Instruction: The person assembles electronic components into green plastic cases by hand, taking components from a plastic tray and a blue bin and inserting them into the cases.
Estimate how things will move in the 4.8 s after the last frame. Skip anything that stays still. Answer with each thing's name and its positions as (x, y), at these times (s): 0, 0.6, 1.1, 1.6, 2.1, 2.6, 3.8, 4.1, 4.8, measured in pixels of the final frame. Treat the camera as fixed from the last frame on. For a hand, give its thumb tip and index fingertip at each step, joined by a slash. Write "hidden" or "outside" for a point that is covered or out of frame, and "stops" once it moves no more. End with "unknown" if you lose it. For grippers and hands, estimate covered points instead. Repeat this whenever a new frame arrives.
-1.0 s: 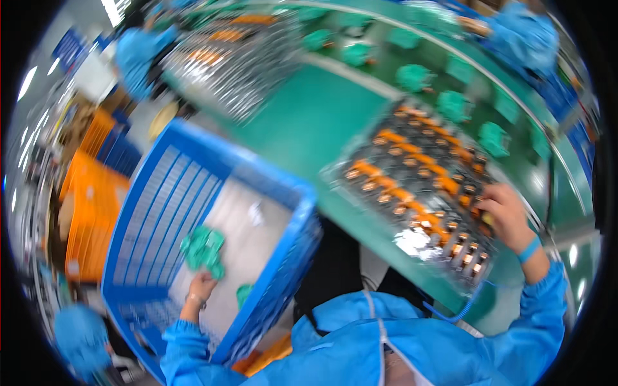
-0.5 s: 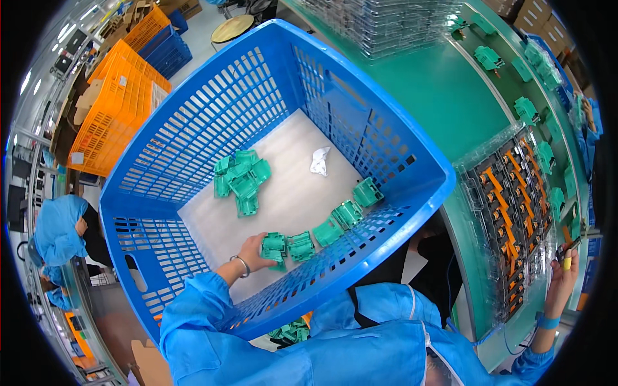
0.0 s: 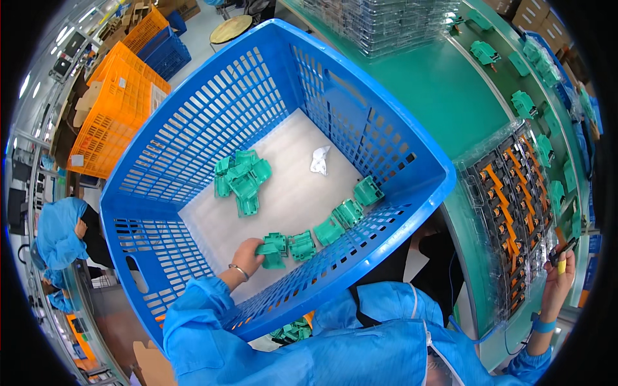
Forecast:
green plastic case: (273, 245) (386, 148) (520, 226) (520, 239) (520, 249) (517, 257) (559, 204) stops
black component with orange ribbon cable: (562, 251) (548, 259) (547, 246) (525, 237) (517, 242) (515, 250) (565, 211) stops
green plastic case: (274, 262) (274, 262) (274, 262) (274, 262) (274, 262) (274, 262) (274, 262) (274, 262) (281, 244)
black component with orange ribbon cable: hidden hidden hidden hidden hidden hidden (515, 307) (515, 307) (557, 284)
left hand: (261, 255)/(262, 242) (375, 137)/(381, 124) (521, 243)/(520, 201) (515, 259)/(524, 213) (515, 265)/(526, 223) (515, 270)/(522, 231) (517, 171)/(514, 142) (302, 115)/(296, 97) (282, 262)/(282, 233)
right hand: (564, 257)/(564, 250) (556, 265)/(555, 260) (557, 267)/(561, 257) (538, 259)/(541, 252) (530, 260)/(532, 251) (527, 270)/(527, 263) (514, 317)/(513, 309) (519, 321)/(513, 313) (562, 282)/(559, 275)

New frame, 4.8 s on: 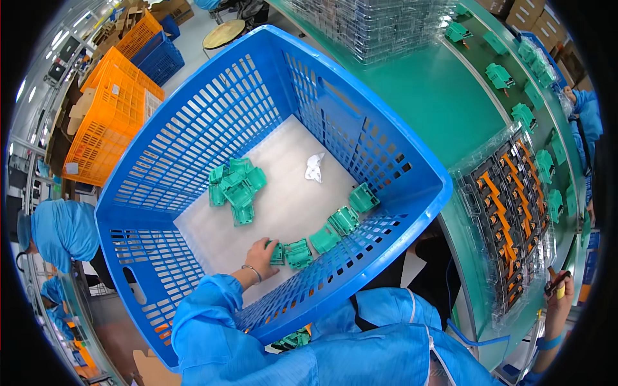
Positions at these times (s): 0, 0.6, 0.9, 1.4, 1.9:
green plastic case: (275, 253) (256, 237) (331, 179) (518, 229) (506, 222)
black component with orange ribbon cable: (556, 283) (546, 283) (535, 291) (544, 265) (535, 253)
left hand: (277, 269)/(277, 241) (266, 247)/(249, 222) (395, 229)/(340, 115) (519, 290)/(561, 222) (522, 248)/(524, 230)
right hand: (561, 281)/(558, 274) (554, 279)/(550, 272) (543, 293)/(530, 283) (555, 260)/(547, 261) (541, 254)/(535, 252)

